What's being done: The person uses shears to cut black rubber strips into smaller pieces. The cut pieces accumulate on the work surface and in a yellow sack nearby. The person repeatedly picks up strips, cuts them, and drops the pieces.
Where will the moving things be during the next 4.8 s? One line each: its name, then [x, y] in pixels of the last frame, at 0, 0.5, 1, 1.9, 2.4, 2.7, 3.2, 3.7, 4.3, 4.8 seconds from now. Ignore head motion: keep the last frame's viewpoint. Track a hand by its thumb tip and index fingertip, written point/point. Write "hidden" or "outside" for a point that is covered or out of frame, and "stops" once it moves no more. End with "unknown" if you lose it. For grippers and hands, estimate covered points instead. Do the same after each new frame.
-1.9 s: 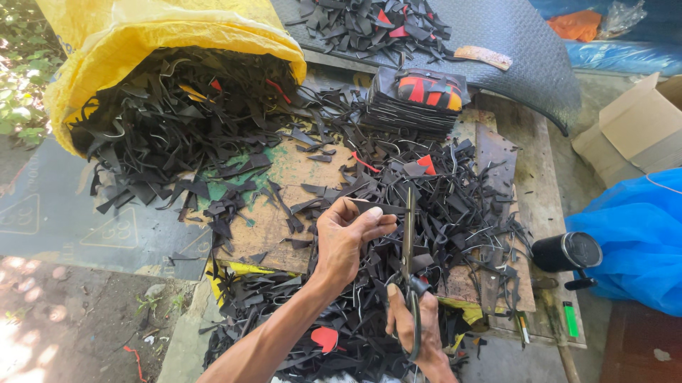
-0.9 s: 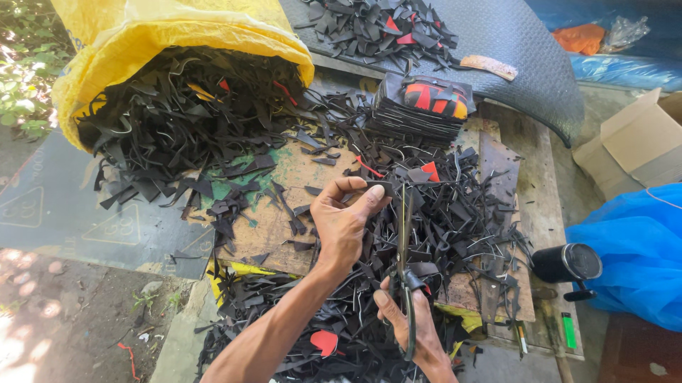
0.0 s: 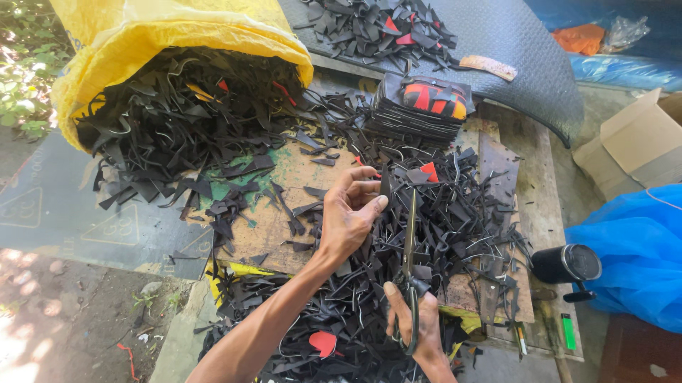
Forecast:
large black-handled shears: [409, 273] [398, 269] [396, 266] [397, 267] [397, 267] [398, 268] [398, 270] [398, 274] [400, 269] [401, 269]
black rubber strip: [386, 189] [386, 194] [384, 193] [387, 197] [388, 198] [389, 200] [389, 203] [391, 205] stops
left hand: [386, 199]/[377, 170] [381, 202]/[385, 176] [380, 207]/[387, 174] [382, 212]/[387, 177] [383, 212]/[390, 181] [384, 215]/[391, 182] [384, 216]/[391, 183] [386, 220]/[390, 188] [390, 215]/[388, 197] [391, 209]/[388, 195]
right hand: [389, 285]/[393, 308] [373, 294]/[380, 287] [369, 291]/[379, 284] [376, 283]/[380, 286] [370, 291]/[380, 290] [380, 283]/[381, 289] [384, 287]/[383, 299] [384, 289]/[383, 308] [382, 285]/[384, 292] [386, 285]/[385, 288]

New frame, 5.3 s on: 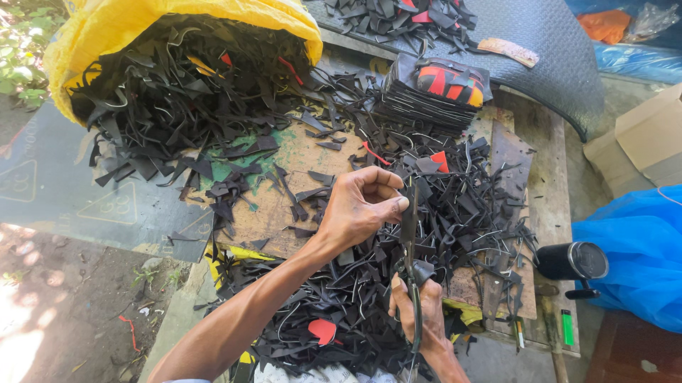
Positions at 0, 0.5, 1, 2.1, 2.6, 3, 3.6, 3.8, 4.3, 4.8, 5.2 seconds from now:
large black-handled shears: [410, 264] [408, 267] [406, 267] [452, 261] [449, 265] [433, 265] [404, 273] [395, 273] [401, 259] [404, 263] [414, 261]
squarish black rubber piece: hidden hidden hidden hidden hidden [382, 183] [373, 172] [372, 165] [386, 194] [388, 198] [402, 208]
left hand: [405, 202]/[400, 186] [406, 205]/[401, 191] [409, 215]/[397, 206] [395, 161]/[397, 154] [409, 182]/[409, 169] [371, 184]/[369, 163] [371, 170]/[370, 158] [379, 171]/[376, 152] [391, 198]/[391, 180] [393, 201]/[392, 183] [405, 218]/[400, 192]
right hand: [396, 278]/[392, 287] [392, 280]/[393, 302] [392, 279]/[391, 295] [433, 272]/[430, 291] [431, 275]/[430, 297] [412, 277]/[412, 292] [386, 297]/[387, 299] [376, 297]/[383, 301] [379, 276]/[387, 280] [387, 274]/[390, 290] [396, 271]/[397, 296]

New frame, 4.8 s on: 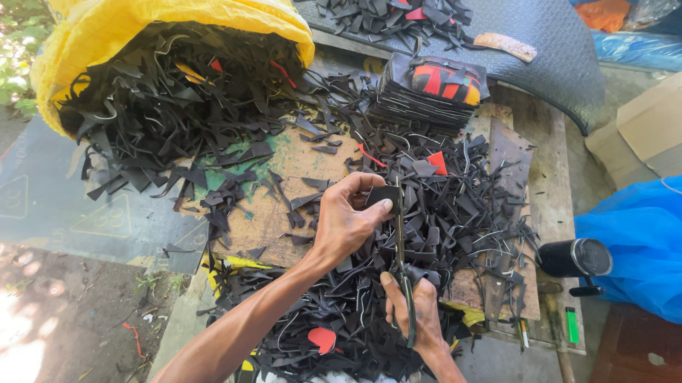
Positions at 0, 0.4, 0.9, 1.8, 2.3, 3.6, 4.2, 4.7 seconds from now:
large black-handled shears: [402, 264] [413, 262] [410, 263] [412, 267] [445, 274] [462, 277] [479, 255] [477, 270]
squarish black rubber piece: [384, 199] [398, 209] [385, 194] [381, 192] hidden hidden hidden hidden
left hand: [389, 203]/[387, 184] [401, 219]/[395, 193] [379, 200]/[378, 169] [373, 197]/[379, 179] [354, 136]/[350, 116] [403, 269]/[386, 193] [329, 195]/[311, 160] [340, 243]/[348, 221]
right hand: [385, 276]/[389, 292] [395, 272]/[396, 298] [391, 277]/[395, 298] [394, 279]/[399, 297] [427, 285]/[427, 303] [446, 282]/[451, 309] [464, 268]/[463, 286] [459, 279]/[461, 300]

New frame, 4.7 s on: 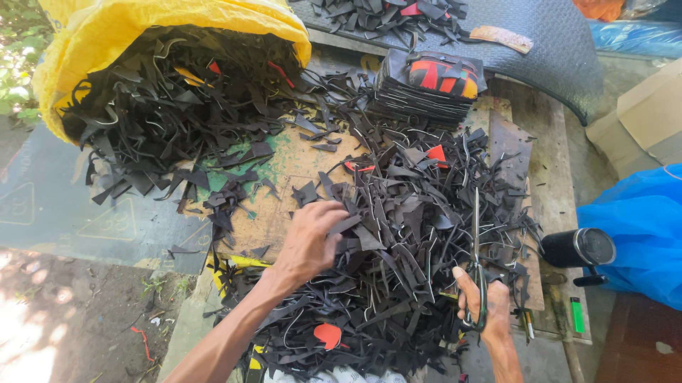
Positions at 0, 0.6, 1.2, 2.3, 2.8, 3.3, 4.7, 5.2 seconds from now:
large black-handled shears: [475, 263] [440, 263] [431, 261] [409, 272] stops
triangular black rubber piece: [344, 224] [371, 208] [381, 205] [375, 205] [379, 187] [397, 213] [393, 191] [399, 204]
left hand: [338, 241]/[344, 219] [368, 218]/[371, 187] [381, 213]/[377, 187] [381, 204]/[380, 197] [381, 207]/[376, 176] [395, 223]/[397, 202] [381, 194]/[385, 178] [396, 212]/[385, 203]
right hand: [458, 272]/[461, 293] [421, 279]/[426, 295] [408, 280]/[412, 290] [392, 286]/[387, 296] [388, 291]/[388, 291] [382, 285]/[386, 288] [388, 295]/[391, 291] [378, 298]/[388, 292]

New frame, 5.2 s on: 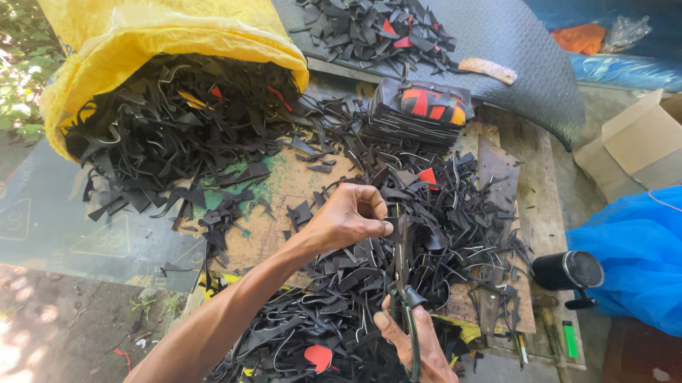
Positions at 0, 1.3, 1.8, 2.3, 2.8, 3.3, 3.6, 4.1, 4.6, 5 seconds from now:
large black-handled shears: [402, 287] [440, 278] [496, 289] [440, 268] [484, 261] [470, 254] [466, 253] [456, 264] [429, 272] [414, 275]
black rubber scrap with white edge: hidden hidden hidden hidden hidden hidden [389, 173] [402, 180] [399, 183] [389, 179]
bunch of black rubber scraps: [392, 249] [392, 249] [398, 243] [413, 241] [394, 237] [409, 248] [404, 244] stops
left hand: [391, 231]/[381, 223] [342, 264]/[357, 253] [366, 230]/[332, 196] [410, 261]/[394, 226] [316, 247]/[310, 225] [373, 289]/[374, 284] [380, 176]/[391, 165] [406, 178]/[405, 175] [402, 193]/[410, 169] [383, 186]/[377, 157]
right hand: [374, 317]/[385, 311] [426, 288]/[427, 309] [475, 294]/[476, 313] [425, 278]/[430, 286] [463, 265]/[471, 283] [452, 262]/[455, 284] [447, 261]/[452, 285] [439, 271]/[440, 291] [405, 283]/[407, 292] [394, 293]/[396, 294]

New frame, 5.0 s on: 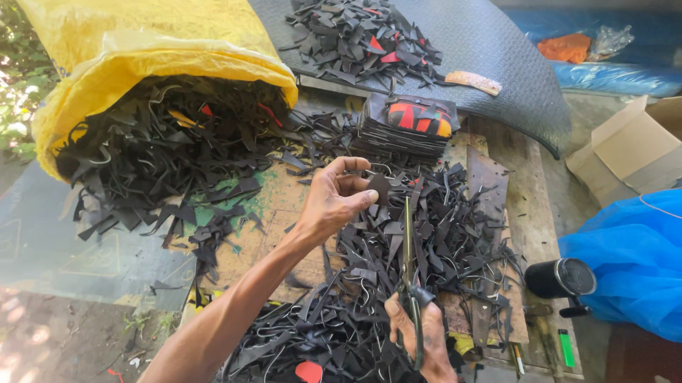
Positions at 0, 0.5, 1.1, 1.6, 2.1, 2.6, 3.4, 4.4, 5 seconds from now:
large black-handled shears: [407, 284] [402, 280] [400, 280] [400, 282] [401, 286] [401, 292] [403, 300] [414, 295] [406, 291]
black rubber scrap with white edge: [378, 189] [381, 204] [384, 216] [385, 218] [388, 222] [389, 226] [393, 236] [400, 229] [381, 210]
left hand: [372, 197]/[366, 168] [383, 214]/[387, 189] [384, 226]/[388, 199] [383, 230]/[387, 202] [386, 233]/[389, 208] [388, 237]/[392, 213] [394, 245]/[397, 225] [395, 237]/[393, 219] [377, 213]/[380, 196]
right hand: [388, 303]/[391, 304] [377, 308]/[386, 292] [373, 304]/[385, 298] [381, 298]/[383, 301] [385, 302]/[384, 306] [390, 305]/[391, 325] [387, 309]/[390, 333] [393, 303]/[390, 320] [383, 308]/[387, 316]

